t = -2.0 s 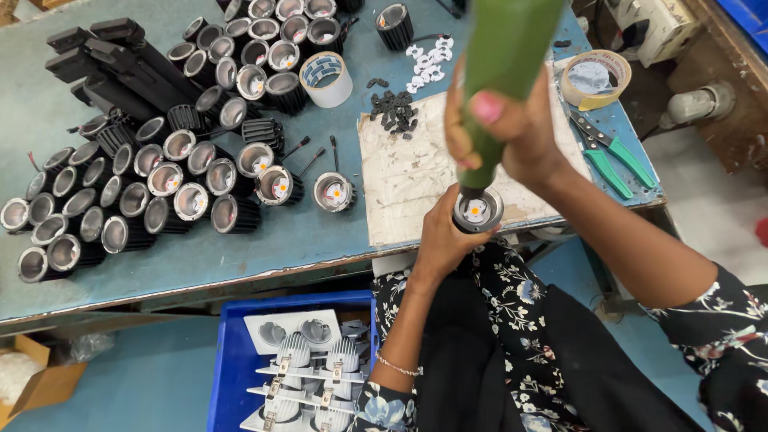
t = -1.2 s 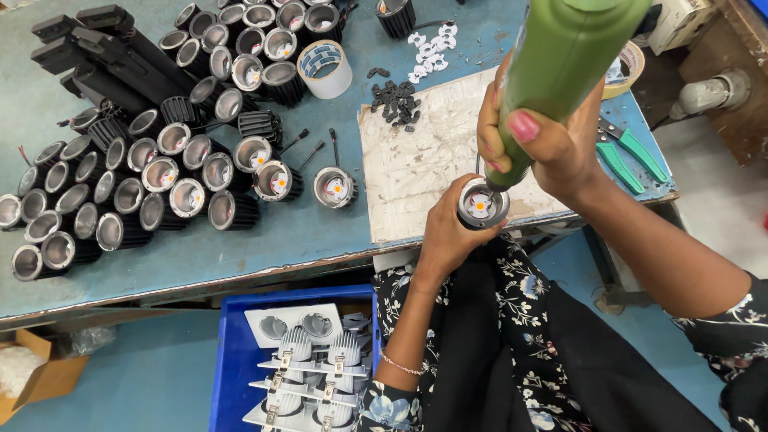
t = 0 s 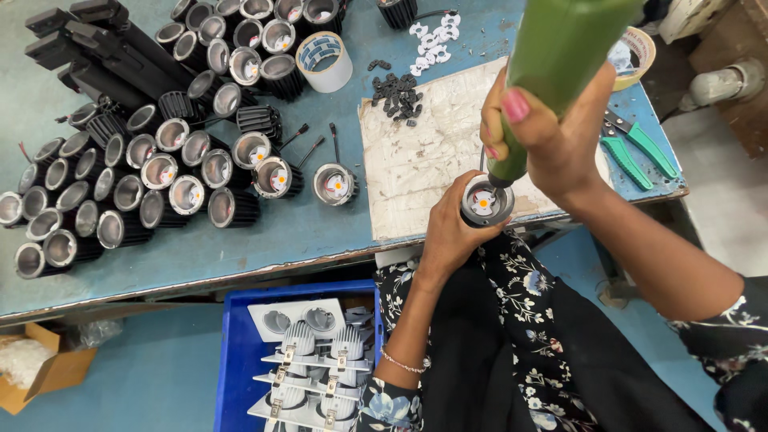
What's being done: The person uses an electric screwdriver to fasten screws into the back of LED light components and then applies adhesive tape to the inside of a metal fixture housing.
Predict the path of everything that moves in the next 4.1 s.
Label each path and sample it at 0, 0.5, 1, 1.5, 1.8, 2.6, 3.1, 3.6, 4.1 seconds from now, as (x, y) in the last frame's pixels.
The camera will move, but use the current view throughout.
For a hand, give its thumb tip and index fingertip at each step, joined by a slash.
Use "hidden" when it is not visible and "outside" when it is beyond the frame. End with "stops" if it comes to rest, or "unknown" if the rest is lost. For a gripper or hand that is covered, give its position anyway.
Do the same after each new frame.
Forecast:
black finned LED light housing with cable: (486, 202) (490, 206) (529, 210) (513, 221) (506, 223) (486, 223) (502, 212) (492, 198) (482, 190)
left hand: (509, 221)/(481, 174) (521, 221)/(484, 172) (543, 233)/(518, 172) (493, 219)/(492, 183) (490, 220)/(490, 188) (504, 240)/(469, 186) (521, 232)/(487, 164) (516, 217)/(473, 163) (505, 209)/(465, 161)

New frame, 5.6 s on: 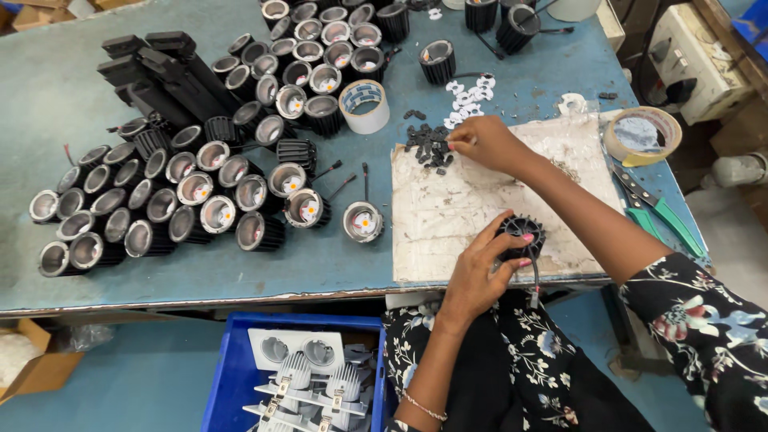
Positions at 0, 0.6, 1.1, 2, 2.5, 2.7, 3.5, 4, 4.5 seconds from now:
small black plastic cable clamp: (449, 142) (489, 162) (526, 226) hidden hidden hidden hidden hidden hidden
small silver screw: hidden hidden hidden hidden hidden hidden hidden (545, 166) (549, 148)
left hand: (520, 264)/(525, 240) (523, 261)/(527, 237) (519, 260)/(526, 240) (521, 237)/(524, 227) stops
right hand: (451, 146)/(450, 139) (499, 167)/(501, 159) (538, 237)/(536, 227) (558, 199)/(550, 191) (539, 162)/(544, 157) (536, 163)/(541, 160) (540, 162)/(540, 154) (549, 165)/(553, 160) (557, 152)/(554, 148)

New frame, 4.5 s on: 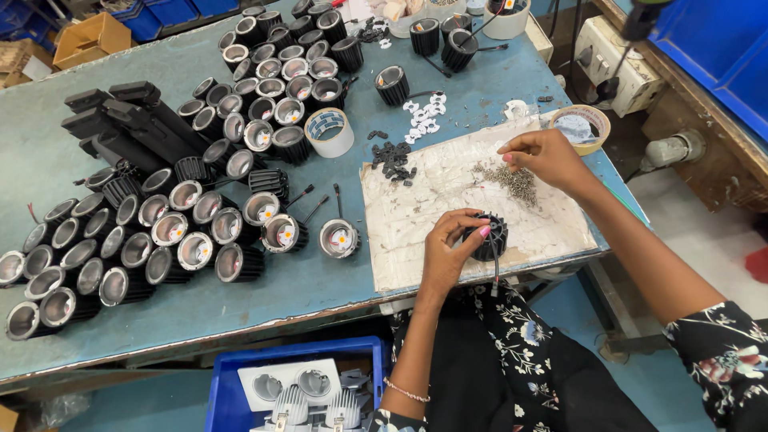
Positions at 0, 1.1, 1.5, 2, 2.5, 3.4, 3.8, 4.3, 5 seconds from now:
green electric screwdriver: (642, 17) (514, 41) (559, 51) (606, 60) (580, 83) (526, 131) (516, 131) (520, 128) (513, 127)
small silver screw: (500, 155) (496, 109) hidden hidden hidden hidden hidden hidden hidden
left hand: (484, 232)/(486, 225) (484, 233)/(484, 226) (485, 232)/(485, 224) (485, 231)/(486, 224) (486, 231)/(486, 222) (487, 228)/(486, 218) (487, 228)/(487, 218) (492, 251)/(484, 223) (496, 252)/(486, 221)
right hand: (507, 157)/(505, 154) (498, 109)/(500, 108) (530, 109)/(539, 109) (574, 126)/(580, 110) unknown

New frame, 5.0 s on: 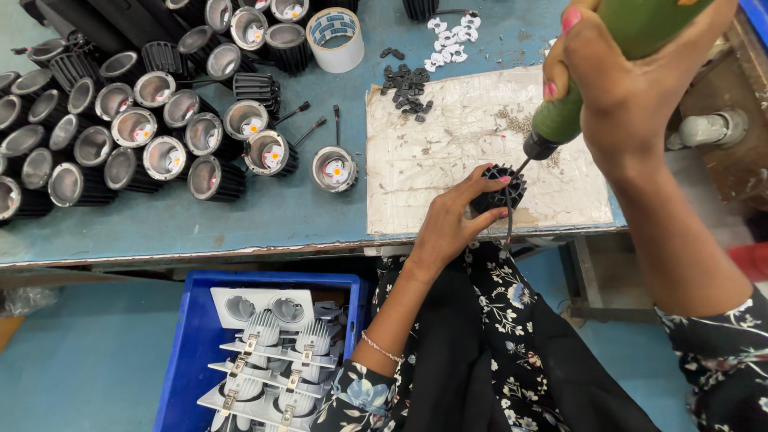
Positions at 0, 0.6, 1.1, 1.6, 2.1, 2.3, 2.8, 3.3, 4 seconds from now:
green electric screwdriver: (606, 60) (666, 53) (754, 97) (762, 102) (717, 146) (693, 154) (711, 184) (715, 203) (717, 193)
small silver screw: hidden hidden hidden hidden (577, 186) (557, 241) (520, 237) (532, 237) (546, 240)
left hand: (507, 216)/(503, 180) (498, 212)/(506, 180) (557, 170)/(557, 163) (558, 147)/(558, 143) (565, 194)/(573, 183) (545, 240)/(551, 231) (516, 241)/(513, 225) (528, 245)/(529, 227) (538, 248)/(549, 240)
right hand: (589, 47)/outside outside/(676, 14) outside outside (755, 60)/(735, 91) (739, 71)/(720, 100) (756, 121)/(757, 168) outside outside

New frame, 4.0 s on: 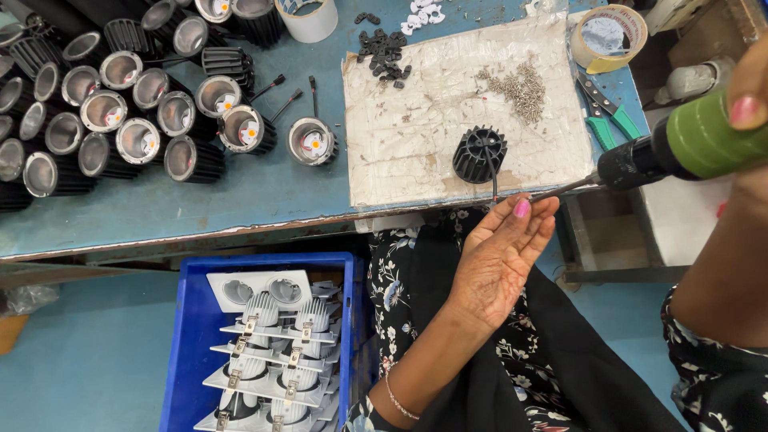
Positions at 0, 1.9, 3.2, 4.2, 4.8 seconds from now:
green electric screwdriver: (702, 138) (731, 120) (709, 78) (591, 27) (574, 18)
small silver screw: (527, 199) (557, 211) (549, 185) (479, 148) hidden
left hand: (519, 207)/(530, 199) (468, 176)/(458, 134) (503, 181)/(480, 142) (485, 157)/(484, 153) (483, 159)/(479, 148)
right hand: outside/(760, 117) outside/(764, 90) outside/(720, 36) (669, 7)/(598, 28) (661, 8)/(576, 27)

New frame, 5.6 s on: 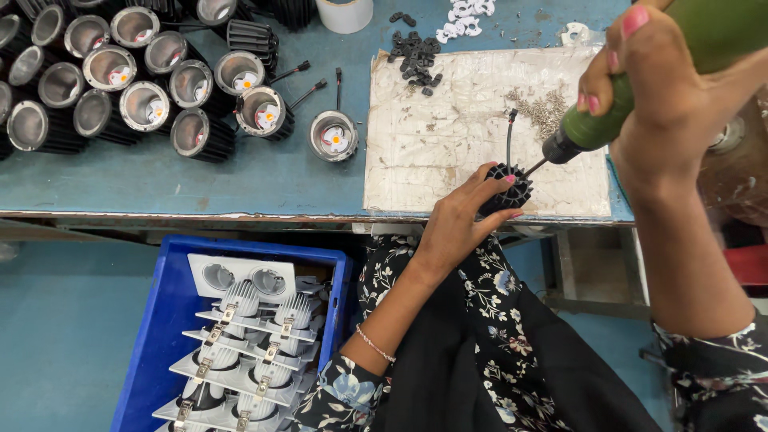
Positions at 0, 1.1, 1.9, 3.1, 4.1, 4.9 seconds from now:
green electric screwdriver: (648, 72) (650, 68) (647, 76) (620, 59) (664, 82) (678, 121)
black finned LED light housing with cable: (504, 191) (503, 190) (500, 191) (498, 190) (497, 191) (473, 179)
left hand: (518, 217)/(508, 181) (517, 215)/(506, 178) (518, 214)/(491, 163) (516, 213)/(481, 165) (517, 215)/(478, 161) (499, 196)/(464, 150)
right hand: (640, 23)/(629, 61) (645, 15)/(643, 46) (684, 8)/(668, 52) (611, 34)/outside (705, 18)/(684, 63) (721, 69)/(700, 83)

